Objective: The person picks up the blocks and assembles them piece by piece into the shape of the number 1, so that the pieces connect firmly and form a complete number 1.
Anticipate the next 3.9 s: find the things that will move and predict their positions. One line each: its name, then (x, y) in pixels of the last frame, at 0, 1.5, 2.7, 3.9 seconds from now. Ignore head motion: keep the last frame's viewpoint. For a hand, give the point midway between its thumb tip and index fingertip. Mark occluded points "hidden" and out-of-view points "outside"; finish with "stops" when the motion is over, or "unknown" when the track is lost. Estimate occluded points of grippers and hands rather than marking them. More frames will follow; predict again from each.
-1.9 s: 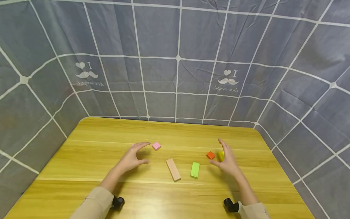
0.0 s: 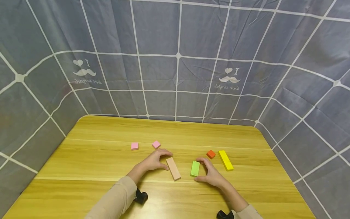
long tan wooden block: (173, 168) (176, 170) (177, 176) (180, 183)
left hand: (170, 163) (169, 165) (167, 175) (171, 184)

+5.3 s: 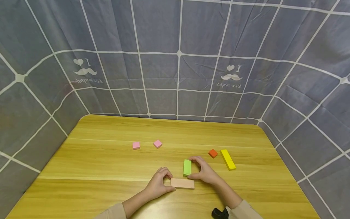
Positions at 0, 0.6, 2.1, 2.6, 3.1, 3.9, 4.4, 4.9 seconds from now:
right hand: (186, 168) (183, 170) (182, 168) (183, 167) (198, 155) (227, 158) (232, 161) (228, 159)

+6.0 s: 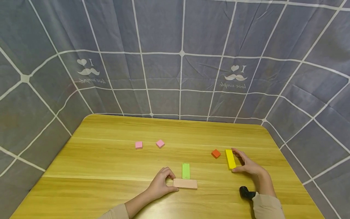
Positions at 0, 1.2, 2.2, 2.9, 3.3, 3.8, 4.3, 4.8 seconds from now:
long yellow block: (231, 159) (230, 158) (211, 147) (194, 148) (189, 149) (187, 151) stops
right hand: (231, 160) (230, 158) (211, 148) (194, 148) (189, 150) stops

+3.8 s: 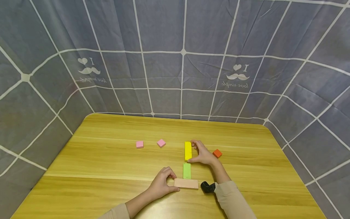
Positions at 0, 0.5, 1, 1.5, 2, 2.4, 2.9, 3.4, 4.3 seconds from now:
right hand: (187, 151) (188, 149) (187, 150) (187, 151) (187, 151) (187, 151) (193, 145) (210, 145) (216, 153)

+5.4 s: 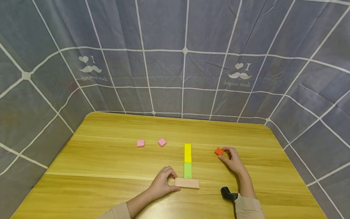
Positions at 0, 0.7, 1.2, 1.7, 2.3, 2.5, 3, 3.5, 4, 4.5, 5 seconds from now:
small orange-red square block: (219, 151) (220, 150) (216, 145) (205, 139) (193, 137) (191, 138) (188, 138) stops
right hand: (219, 153) (220, 152) (216, 146) (205, 139) (193, 137) (191, 137) (188, 138) stops

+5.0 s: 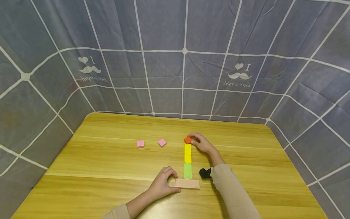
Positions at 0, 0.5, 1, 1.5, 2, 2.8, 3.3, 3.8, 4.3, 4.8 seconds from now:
left hand: (177, 185) (177, 185) (178, 183) (157, 155) (141, 144) (138, 144) stops

